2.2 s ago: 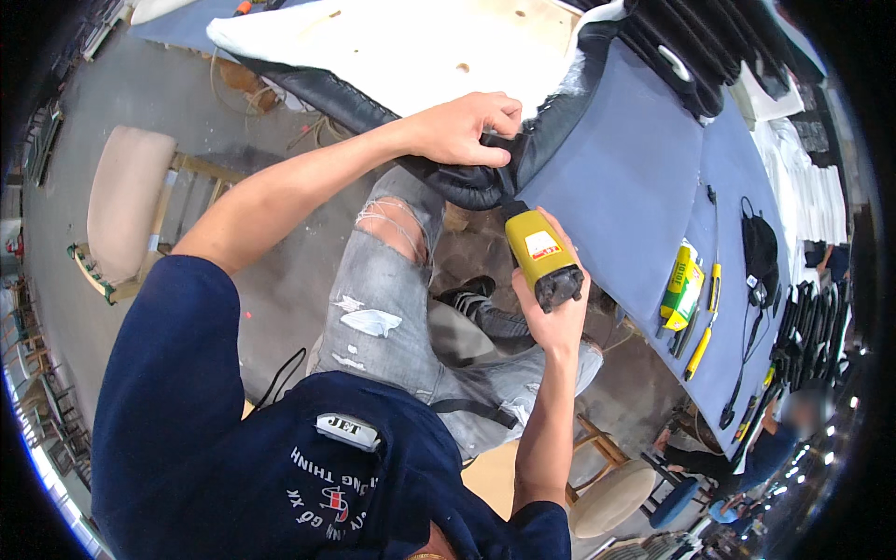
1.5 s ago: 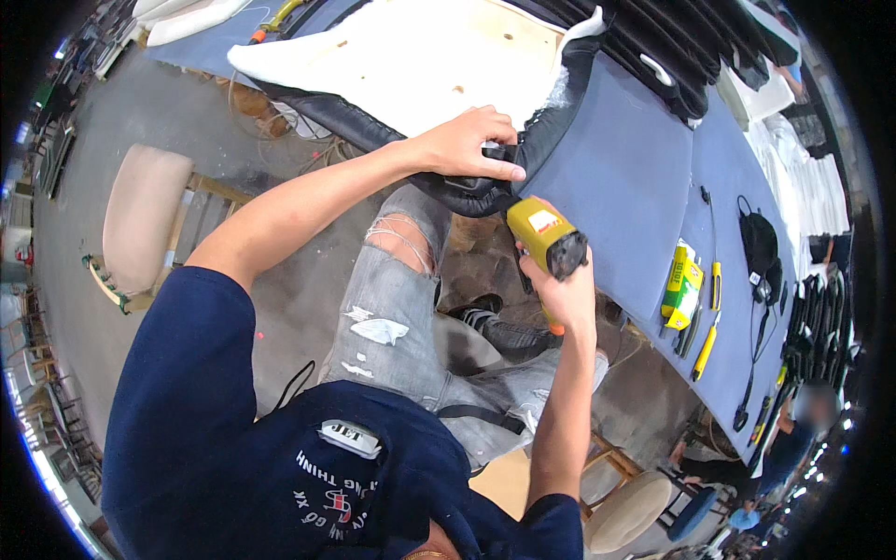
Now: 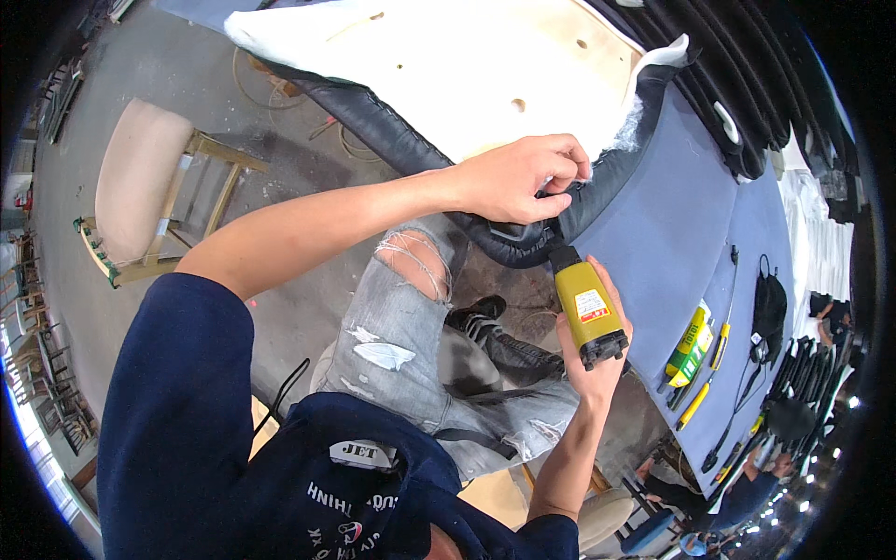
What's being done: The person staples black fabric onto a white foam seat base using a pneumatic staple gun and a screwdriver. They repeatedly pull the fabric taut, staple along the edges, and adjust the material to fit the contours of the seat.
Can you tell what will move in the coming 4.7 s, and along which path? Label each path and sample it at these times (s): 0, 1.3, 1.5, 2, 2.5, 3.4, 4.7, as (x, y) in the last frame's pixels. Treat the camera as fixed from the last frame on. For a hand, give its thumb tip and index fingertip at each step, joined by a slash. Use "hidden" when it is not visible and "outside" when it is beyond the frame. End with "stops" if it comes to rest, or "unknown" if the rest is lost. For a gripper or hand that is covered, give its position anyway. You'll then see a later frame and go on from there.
wooden seat base with white foam and black fabric: (469, 84) (495, 68) (486, 77) (530, 67) (537, 65) (537, 65) (473, 65)
yellow pneumatic staple gun: (588, 311) (632, 260) (635, 239) (679, 259) (664, 267) stops
long yellow-handled screwdriver: (725, 329) (725, 329) (725, 329) (725, 329) (725, 329) (721, 320) (571, 365)
left hand: (564, 205)/(535, 190) (561, 164)/(546, 158) (565, 159)/(551, 152) (554, 151)/(555, 131) (519, 119)/(510, 121) (523, 123)/(513, 124) (568, 153)/(555, 148)
right hand: (562, 320)/(589, 262) (606, 263)/(608, 248) (611, 246)/(616, 231) (664, 255)/(668, 254) (720, 291)/(733, 282) (713, 345)/(718, 339) (572, 393)/(584, 369)

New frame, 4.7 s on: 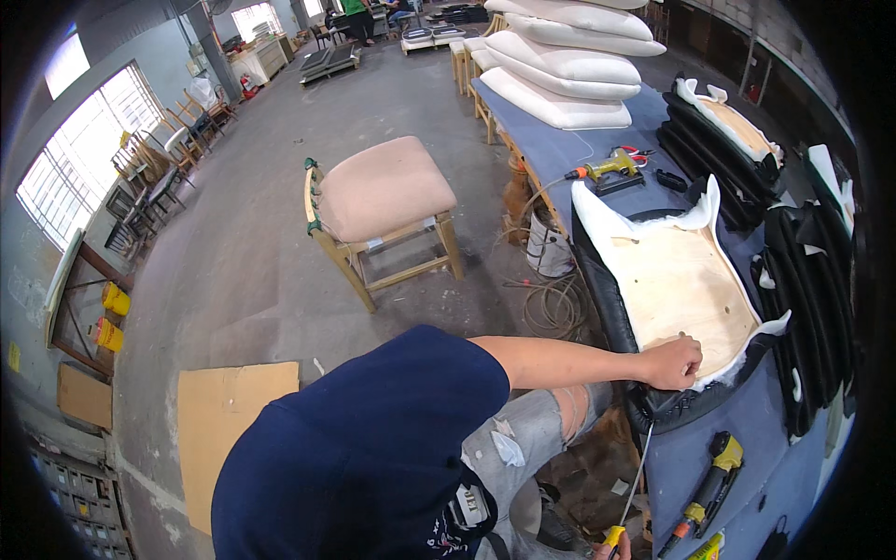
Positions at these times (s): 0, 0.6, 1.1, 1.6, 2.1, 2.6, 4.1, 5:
wooden seat base with white foam and black fabric: (669, 297) (675, 295) (676, 303) (677, 296) (677, 314) (686, 313) (683, 294) (683, 290)
long yellow-handled screwdriver: (622, 522) (578, 494) (598, 521) (595, 516) (589, 519) (573, 509) (570, 480) (582, 486)
left hand: (691, 379)/(685, 374) (699, 375)/(699, 364) (654, 428)/(686, 410) (657, 424)/(685, 409) (657, 408)/(665, 412) (649, 415)/(664, 411) (648, 405)/(661, 402) (644, 406)/(654, 403)
right hand: (607, 546)/(624, 535) (565, 512)/(572, 497) (593, 535)/(598, 524) (582, 535)/(589, 524) (575, 536)/(583, 526) (566, 530)/(568, 512) (544, 484)/(581, 484) (567, 484)/(591, 480)

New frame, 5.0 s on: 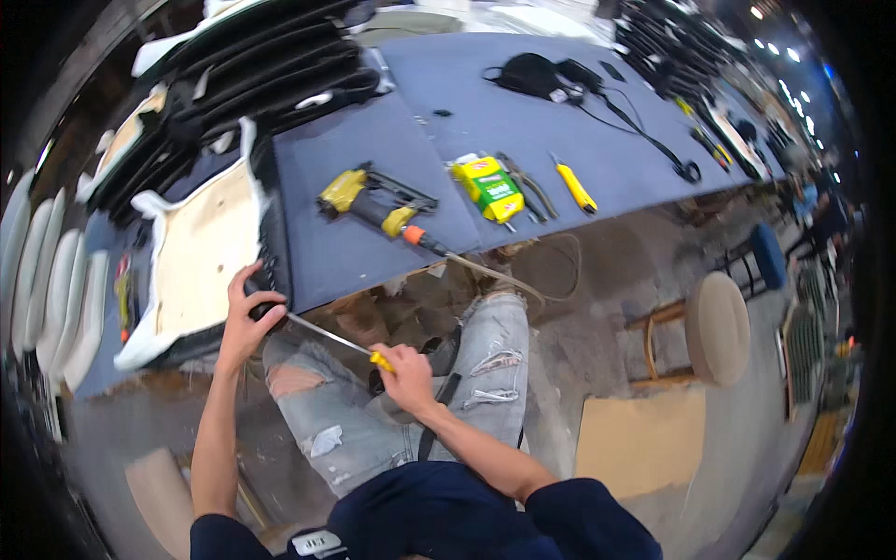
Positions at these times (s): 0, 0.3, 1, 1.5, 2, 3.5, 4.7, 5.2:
wooden seat base with white foam and black fabric: (204, 252) (209, 257) (209, 257) (214, 275) (217, 275) (196, 256) stops
yellow pneumatic staple gun: (372, 203) (372, 203) (357, 199) (347, 212) (299, 295) (378, 179) (361, 176) (361, 176)
long yellow-handled screwdriver: (370, 354) (393, 354) (438, 170) stops
left hand: (271, 314)/(269, 303) (288, 343)/(283, 338) (293, 318)/(282, 298) (278, 292)/(271, 266) (281, 293)/(272, 268) (285, 268)/(278, 244) (187, 454)/(174, 431) unknown
right hand: (371, 368)/(362, 347) (410, 363)/(394, 343) (372, 223)/(363, 188) (349, 221)/(352, 195) (314, 309)/(321, 281) (349, 200)/(357, 186) (359, 207)/(364, 187) (360, 205)/(362, 181)

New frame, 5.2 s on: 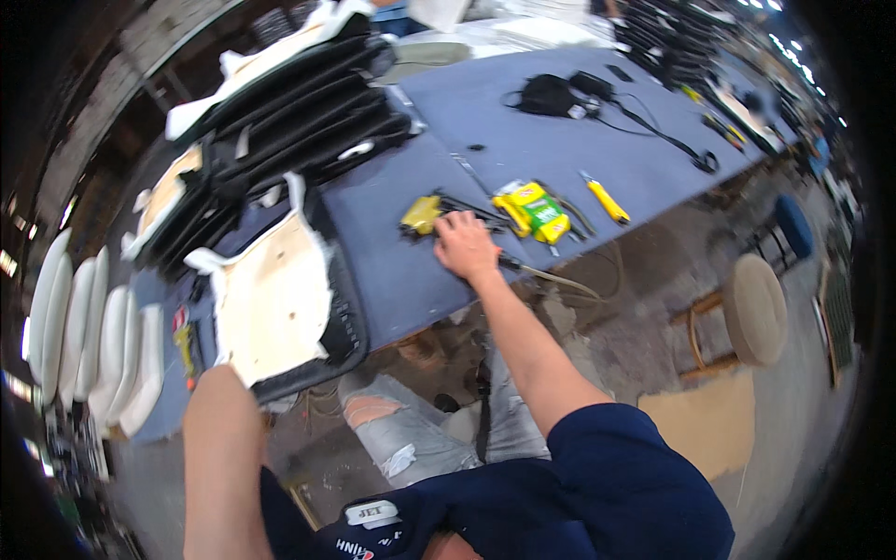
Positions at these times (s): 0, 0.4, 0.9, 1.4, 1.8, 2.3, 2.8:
wooden seat base with white foam and black fabric: (276, 301) (276, 301) (276, 301) (277, 307) (294, 352) (299, 343) (323, 380)
right hand: (445, 244)/(445, 223) (448, 244)/(445, 225) (459, 234)/(456, 214) (454, 236)/(453, 217) (457, 218)/(463, 201) (361, 235)/(376, 220) (443, 360)/(439, 343)

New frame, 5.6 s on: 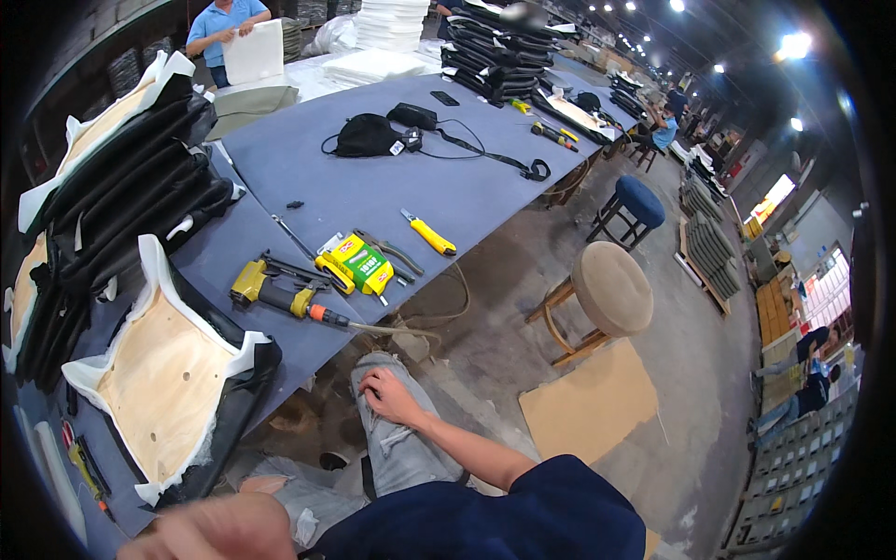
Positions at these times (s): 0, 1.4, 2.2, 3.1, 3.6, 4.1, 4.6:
wooden seat base with white foam and black fabric: (165, 389) (153, 397) (178, 373) (176, 395) (144, 378) (145, 372) (145, 386)
yellow pneumatic staple gun: (277, 290) (277, 290) (277, 290) (277, 290) (277, 290) (278, 284) (294, 346)
right hand: (369, 392)/(364, 389) (285, 369)/(302, 379) (262, 375)/(287, 391) (276, 354)/(250, 359) (256, 344)/(257, 346) (293, 302)/(279, 266) (302, 364)/(291, 340)

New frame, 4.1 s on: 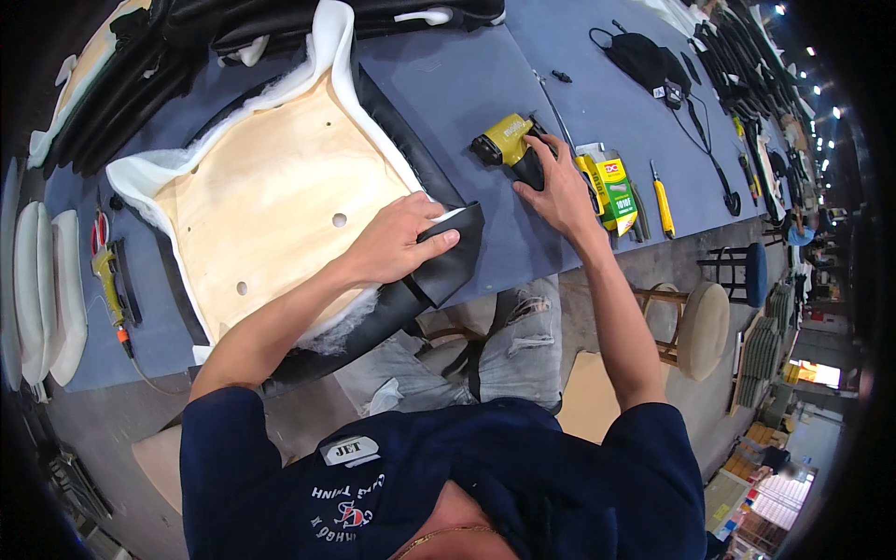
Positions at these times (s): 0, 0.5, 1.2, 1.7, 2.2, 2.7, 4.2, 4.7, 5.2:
wooden seat base with white foam and black fabric: (287, 210) (277, 227) (278, 220) (265, 238) (313, 241) (306, 243) (293, 260) (296, 228) (272, 198)
yellow pneumatic staple gun: (521, 157) (553, 273) (510, 254) (484, 238) (536, 221) (551, 278) (492, 287) (508, 284) (447, 271)
left hand: (455, 243)/(437, 241) (460, 240)/(439, 246) (441, 216)/(442, 216) (374, 174)/(374, 168) (466, 250)/(439, 231) (456, 241)/(413, 244) (456, 237)/(422, 239) (448, 237)/(421, 239) (387, 211)/(372, 209)
right hand: (524, 187)/(533, 138) (545, 295)/(541, 254) (506, 279)/(501, 242) (499, 266)/(495, 224) (532, 246)/(541, 220) (537, 297)/(538, 272) (476, 307)/(471, 285) (487, 314)/(486, 286) (450, 299)/(460, 258)

